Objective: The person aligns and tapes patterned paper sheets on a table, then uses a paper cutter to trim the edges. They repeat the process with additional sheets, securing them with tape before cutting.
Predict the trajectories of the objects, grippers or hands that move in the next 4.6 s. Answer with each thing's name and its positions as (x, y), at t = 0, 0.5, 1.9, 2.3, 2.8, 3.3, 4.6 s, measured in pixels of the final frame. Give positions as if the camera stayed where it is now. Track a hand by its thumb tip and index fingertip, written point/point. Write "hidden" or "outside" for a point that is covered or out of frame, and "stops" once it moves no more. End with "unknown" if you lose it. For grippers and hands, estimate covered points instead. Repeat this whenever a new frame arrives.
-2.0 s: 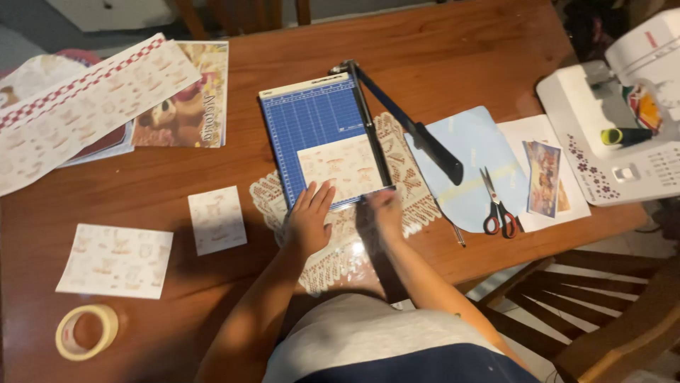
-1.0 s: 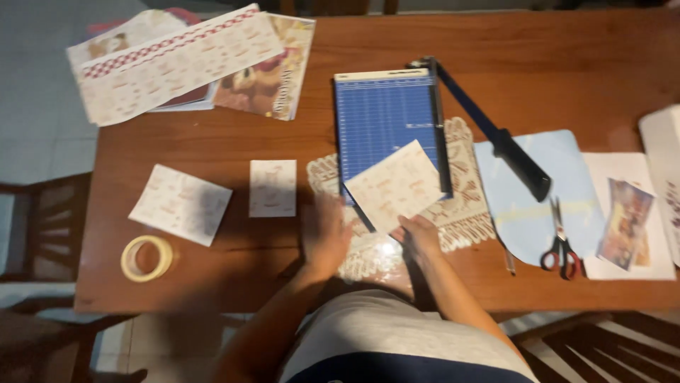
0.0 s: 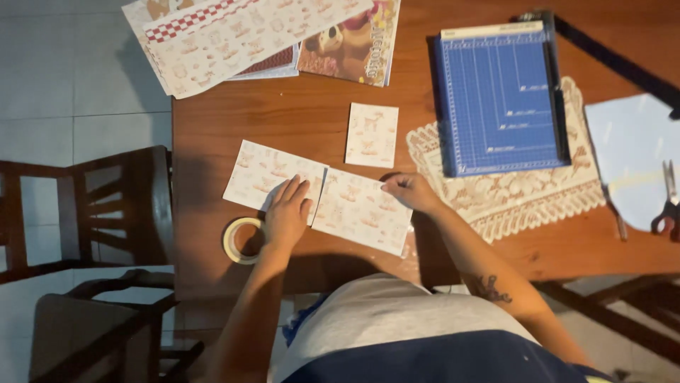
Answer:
animal-patterned paper sheet with blue back: (363, 211) (365, 207) (455, 137) (461, 142) stops
animal-patterned paper sheet with blue back: (274, 182) (273, 181) (279, 184) (306, 206) (311, 236) (324, 193) (322, 208)
small animal-patterned paper card: (372, 135) (372, 135) (372, 135) (369, 129) (392, 110) stops
roll of masking tape: (246, 240) (246, 240) (246, 240) (246, 240) (246, 240) (246, 240) (311, 209)
left hand: (309, 201)/(307, 181) (319, 202)/(306, 184) (328, 243)/(312, 207) (333, 268)/(327, 240) (312, 292)/(319, 282) (271, 179)/(260, 163) (330, 245)/(324, 229)
right hand: (385, 187)/(384, 189) (385, 186)/(385, 187) (496, 139)/(496, 142) (365, 193)/(368, 162) (357, 233)/(346, 207) (338, 183)/(346, 184) (331, 241)/(323, 194)

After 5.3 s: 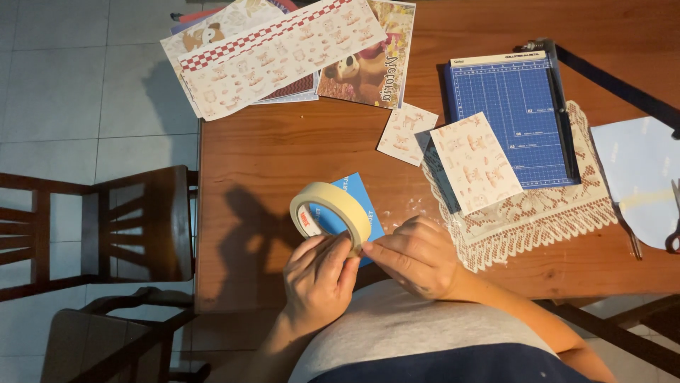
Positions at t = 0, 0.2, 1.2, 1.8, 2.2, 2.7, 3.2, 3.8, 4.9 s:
roll of masking tape: (330, 217) (330, 217) (334, 222) (346, 236) (304, 214) (236, 217) (244, 229) stops
strip of masking tape: hidden hidden hidden hidden (345, 204) (442, 134) (385, 182) (344, 185) (330, 183)
left hand: (356, 251)/(350, 237) (355, 253)/(350, 237) (359, 254)/(353, 243) (344, 251)/(351, 259) (318, 215)/(308, 228) (234, 213)/(236, 210) (289, 216)/(276, 205) (319, 189)/(317, 192) (315, 190)/(308, 195)
right hand: (377, 255)/(365, 244) (378, 257)/(365, 245) (372, 245)/(375, 246) (368, 210)/(368, 211) (375, 185)/(374, 186) (466, 143)/(474, 142) (414, 186)/(423, 182) (370, 177)/(376, 176) (345, 174)/(352, 174)

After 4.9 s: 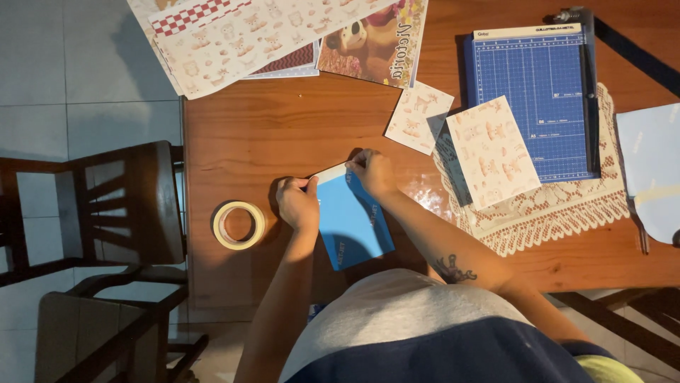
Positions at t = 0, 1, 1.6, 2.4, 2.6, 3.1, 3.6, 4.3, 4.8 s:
animal-patterned paper sheet with blue back: (493, 151) (493, 151) (493, 151) (493, 151) (493, 151) (493, 151) (487, 148) (463, 199) (443, 226)
animal-patterned paper sheet with blue back: (352, 218) (350, 217) (351, 219) (345, 214) (344, 214) (358, 209) (336, 199) (335, 172) (334, 166)
strip of masking tape: (331, 172) (331, 171) (332, 173) (331, 169) (333, 169) (362, 190) (388, 208) (380, 205) (378, 201)
left hand: (315, 180)/(308, 186) (315, 177)/(308, 183) (330, 192)/(325, 178) (372, 279)/(363, 239) (361, 261)/(355, 239) (338, 257)/(343, 245) (307, 202)/(297, 201) (360, 221)/(366, 203) (360, 218)/(364, 200)
right hand: (349, 163)/(356, 163) (349, 163)/(355, 162) (346, 194)/(329, 175) (376, 230)/(379, 218) (368, 216)/(371, 222) (390, 195)/(387, 221) (498, 174)/(534, 158) (496, 208)/(497, 208) (464, 220)/(484, 201)

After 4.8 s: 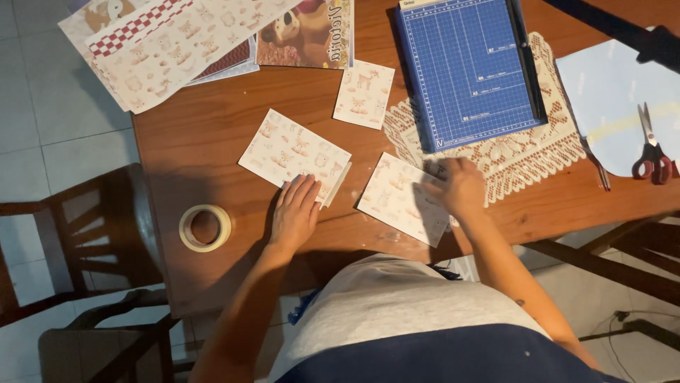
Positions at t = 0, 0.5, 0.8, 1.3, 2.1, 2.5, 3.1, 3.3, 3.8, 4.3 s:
animal-patterned paper sheet with blue back: (406, 198) (394, 202) (372, 201) stops
left hand: (320, 202)/(320, 183) (316, 211)/(318, 197) (314, 213)/(318, 199) (321, 215)/(317, 198) (321, 215)/(324, 202) (323, 216)/(325, 201) (322, 215)/(325, 201) (322, 215)/(325, 201) (321, 215)/(325, 200) (328, 216)/(326, 197)
right hand: (424, 188)/(440, 165) (390, 179)/(394, 177) (363, 172)/(370, 175) (358, 173)/(365, 174) (359, 173)/(364, 174) (360, 172)/(365, 174) (358, 172)/(364, 173) stops

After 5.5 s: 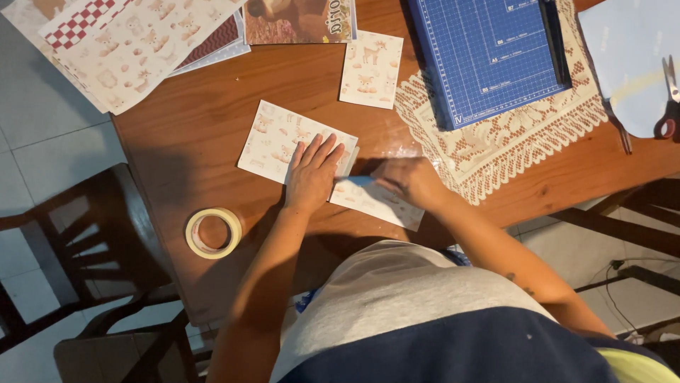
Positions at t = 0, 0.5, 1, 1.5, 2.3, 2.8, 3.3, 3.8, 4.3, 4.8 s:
animal-patterned paper sheet with blue back: (378, 200) (393, 187) (387, 198) (381, 197) (379, 199) stops
left hand: (336, 167)/(344, 146) (334, 156)/(337, 139) (335, 199)/(336, 198) (326, 195)/(325, 202) (326, 196)/(325, 202) (324, 195)/(325, 205) stops
right hand: (374, 181)/(380, 181) (398, 152)/(401, 153) (381, 154)/(384, 158) (370, 148)/(374, 154) (360, 153)/(367, 156) stops

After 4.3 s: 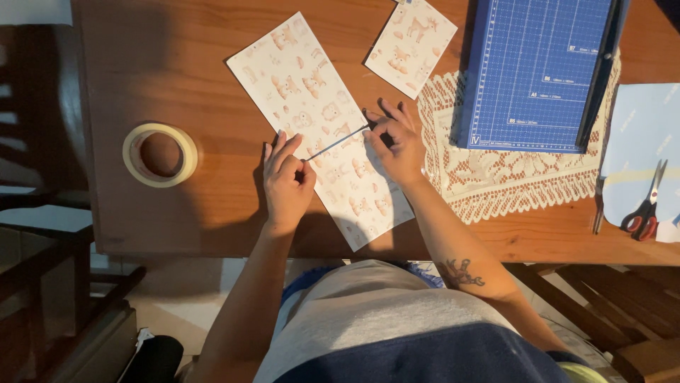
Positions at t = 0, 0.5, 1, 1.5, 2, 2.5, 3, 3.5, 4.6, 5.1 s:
animal-patterned paper sheet with blue back: (362, 190) (361, 189) (360, 190) (360, 189) (359, 189) (359, 188) (359, 188) (359, 192) (360, 192) (374, 221)
left hand: (306, 162)/(302, 174) (304, 162)/(302, 174) (304, 162)/(302, 174) (304, 161)/(301, 174) (304, 161)/(302, 174) (303, 160)/(302, 174) (304, 159)/(302, 173) (305, 160)/(302, 173) (305, 157)/(303, 168) (302, 150)/(299, 154)
right hand: (363, 131)/(373, 139) (360, 131)/(370, 138) (361, 130)/(371, 139) (361, 130)/(370, 138) (360, 129)/(370, 138) (361, 128)/(370, 138) (363, 128)/(370, 138) (363, 138)/(370, 144) (369, 146)/(370, 146) (399, 195)/(399, 195)

